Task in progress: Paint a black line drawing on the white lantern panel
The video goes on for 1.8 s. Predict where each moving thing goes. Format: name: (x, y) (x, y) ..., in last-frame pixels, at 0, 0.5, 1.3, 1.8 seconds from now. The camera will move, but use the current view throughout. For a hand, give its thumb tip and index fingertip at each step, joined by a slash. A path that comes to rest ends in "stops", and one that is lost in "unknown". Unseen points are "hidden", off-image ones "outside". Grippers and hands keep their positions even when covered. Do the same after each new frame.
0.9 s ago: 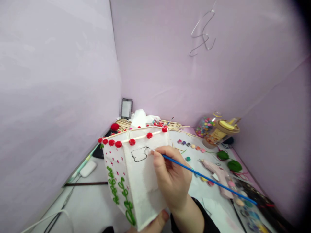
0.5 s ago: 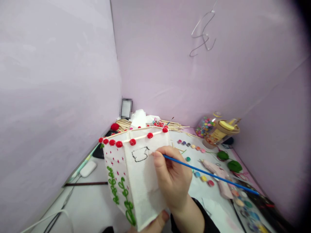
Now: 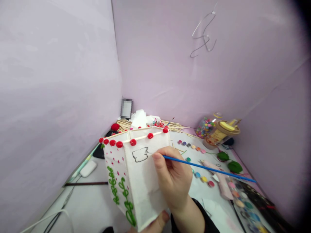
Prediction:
thin blue paintbrush: (199, 166) (207, 158) (197, 185) (281, 185)
right hand: (157, 152)/(154, 159) (173, 152)/(171, 156) (161, 160)/(160, 163) (210, 154)/(218, 159)

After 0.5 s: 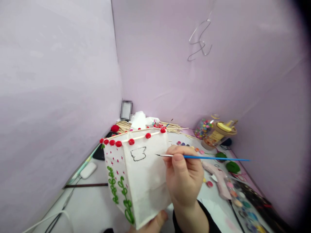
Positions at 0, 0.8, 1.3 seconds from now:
thin blue paintbrush: (203, 158) (195, 184) (271, 181)
right hand: (172, 153)/(170, 156) (160, 160)/(159, 163) (206, 154)/(214, 158)

